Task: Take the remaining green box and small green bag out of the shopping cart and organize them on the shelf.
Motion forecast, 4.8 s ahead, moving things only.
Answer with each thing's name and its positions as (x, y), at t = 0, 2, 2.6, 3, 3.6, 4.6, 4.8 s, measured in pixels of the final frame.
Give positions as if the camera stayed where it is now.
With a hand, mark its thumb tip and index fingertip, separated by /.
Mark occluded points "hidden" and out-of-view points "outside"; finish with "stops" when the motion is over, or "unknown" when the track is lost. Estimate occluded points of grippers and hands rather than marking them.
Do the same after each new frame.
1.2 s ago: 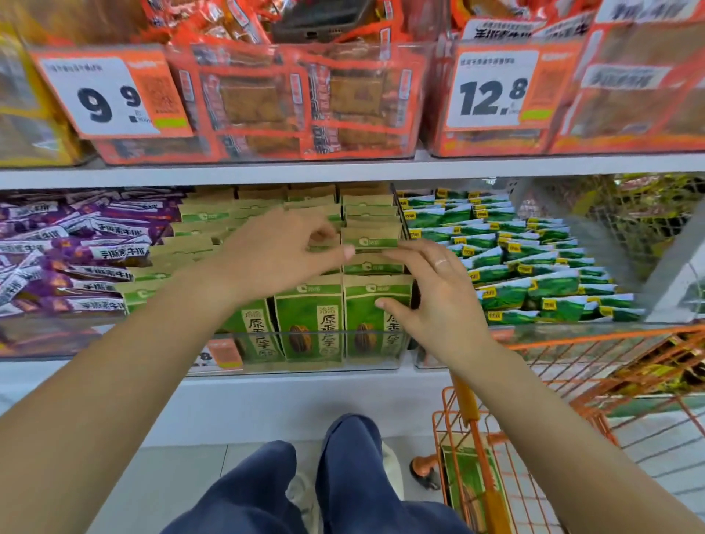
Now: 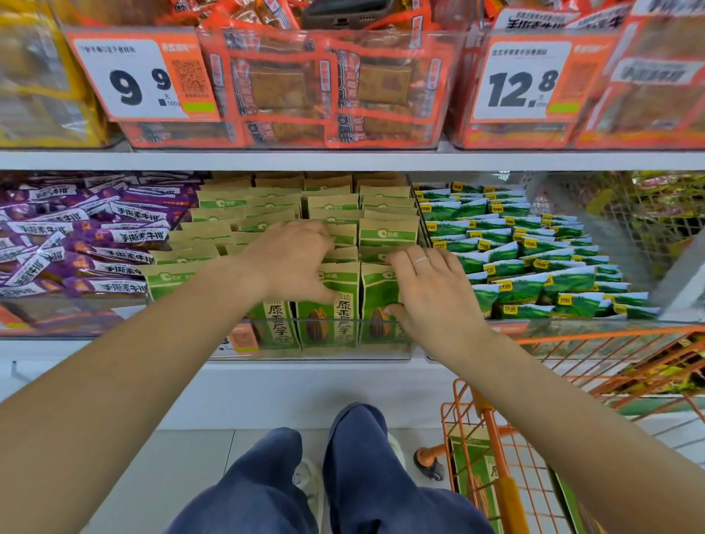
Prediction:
green sunflower seed packet: (573, 506) (631, 409) (432, 267) (397, 289) (388, 304) (396, 310) (401, 309)
left hand: (345, 298)/(332, 253) (463, 309)/(479, 282) (392, 289)/(381, 248) (374, 258)/(383, 244) (388, 288)/(384, 270) (384, 304)/(378, 263) (384, 300)/(391, 218)
right hand: (392, 321)/(399, 269) (608, 397)/(608, 374) (444, 258)/(439, 223) (394, 269)/(385, 242) (390, 295)/(396, 281) (419, 294)/(424, 272) (411, 288)/(434, 226)

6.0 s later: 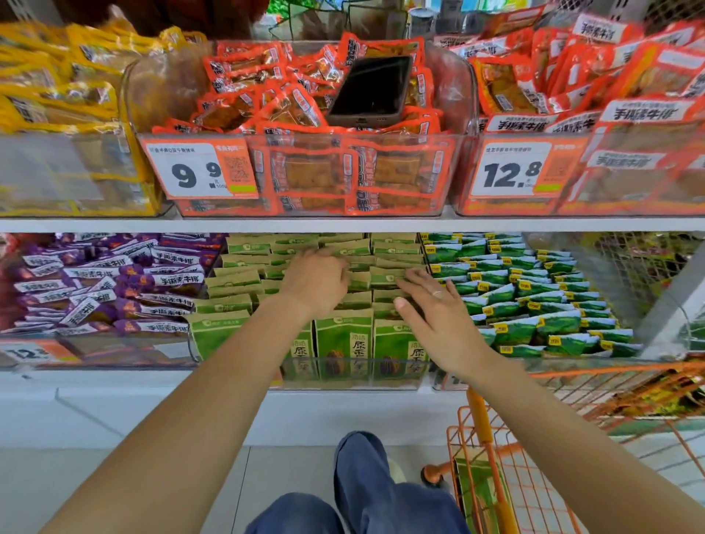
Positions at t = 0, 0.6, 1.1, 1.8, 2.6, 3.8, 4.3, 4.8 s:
green sunflower seed packet: (480, 493) (480, 493) (480, 493) outside (434, 365) (338, 335) (342, 339) (340, 347)
left hand: (347, 267)/(347, 263) (361, 256)/(333, 281) (532, 397)/(516, 403) (534, 440)/(537, 451) (420, 314)/(412, 283) (344, 323)/(332, 312) (340, 329)/(313, 324) (345, 322)/(333, 311)
right hand: (398, 297)/(394, 276) (404, 297)/(399, 274) (552, 382)/(543, 398) (505, 514)/(494, 470) (435, 323)/(424, 308) (353, 309)/(362, 292) (342, 314)/(355, 318) (344, 313)/(342, 306)

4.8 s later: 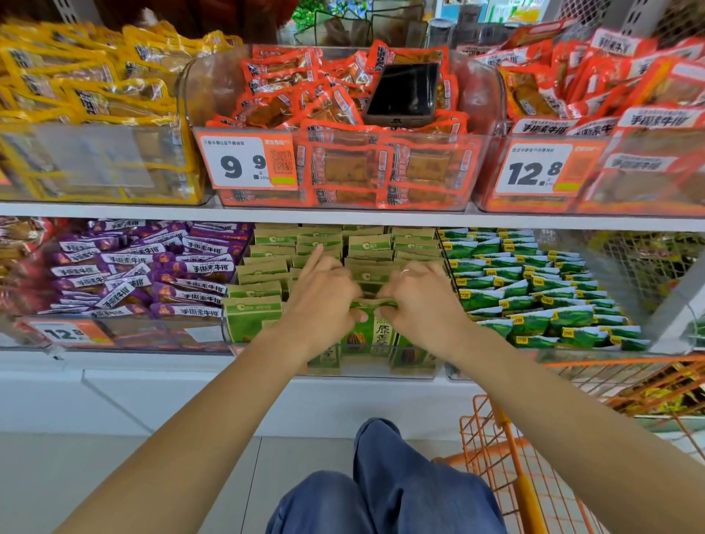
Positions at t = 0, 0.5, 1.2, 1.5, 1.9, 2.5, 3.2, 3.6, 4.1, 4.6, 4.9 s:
clear bin of green seed packets: (334, 303) (334, 303) (334, 303) (334, 303) (334, 303) (334, 303) (341, 302) (342, 308) (346, 295) (337, 292) (330, 291)
left hand: (372, 309)/(360, 299) (370, 319)/(370, 247) (360, 280)/(364, 273) (355, 274)/(362, 276) (383, 265)/(374, 245) (402, 290)/(384, 249) (336, 307)/(303, 261) (296, 362)/(286, 341) (276, 352)/(287, 335) (288, 345)/(293, 318) (457, 349)/(465, 342)
right hand: (372, 300)/(368, 294) (373, 320)/(381, 262) (384, 277)/(381, 275) (385, 282)/(383, 280) (398, 268)/(398, 257) (413, 282)/(409, 271) (409, 343)/(440, 281) (426, 371)/(419, 348) (449, 362)/(433, 342) (426, 331)/(414, 316) (564, 318)/(560, 320)

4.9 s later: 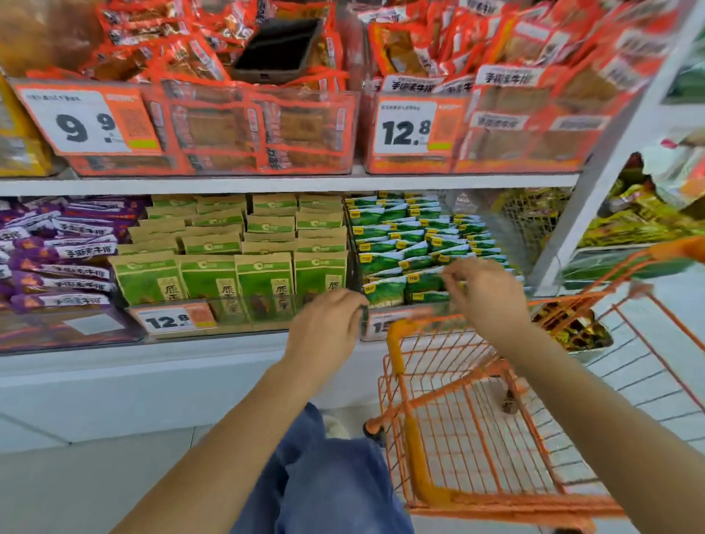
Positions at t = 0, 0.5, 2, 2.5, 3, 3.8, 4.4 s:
left hand: (354, 311)/(363, 304) (391, 293)/(400, 293) (409, 269)/(412, 261) (416, 263)/(395, 243) (405, 258)/(384, 238) (415, 266)/(406, 237) (446, 275)/(444, 238)
right hand: (449, 272)/(448, 275) (497, 282)/(485, 284) (453, 255)/(459, 260) (469, 205)/(460, 226) (453, 180)/(441, 210) (462, 212)/(460, 214) (449, 252)/(458, 240)

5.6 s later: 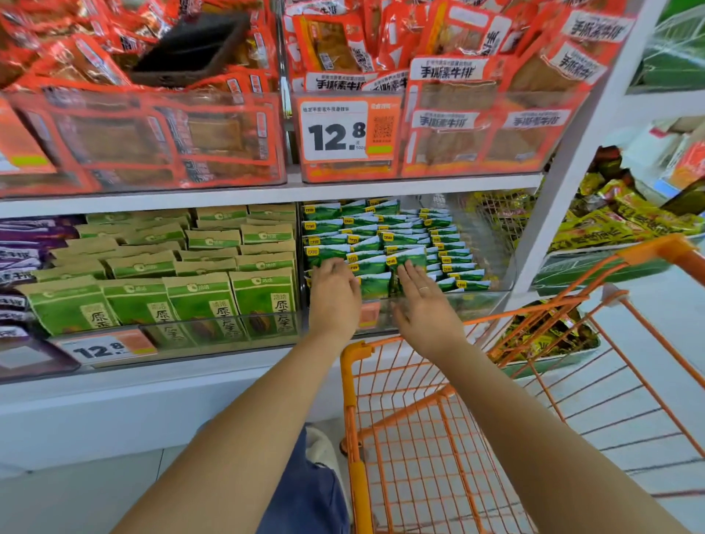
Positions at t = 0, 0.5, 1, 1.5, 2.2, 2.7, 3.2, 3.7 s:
left hand: (350, 279)/(352, 284) (363, 279)/(355, 245) (379, 281)/(373, 269) (370, 280)/(367, 247) (370, 275)/(369, 250) (357, 273)/(328, 243) (346, 279)/(330, 258) (209, 283)/(184, 244)
right hand: (393, 299)/(402, 261) (389, 299)/(403, 261) (427, 275)/(437, 254) (413, 280)/(439, 259) (411, 203)/(407, 220) (411, 220)/(408, 218) (341, 266)/(336, 252) (269, 289)/(268, 244)

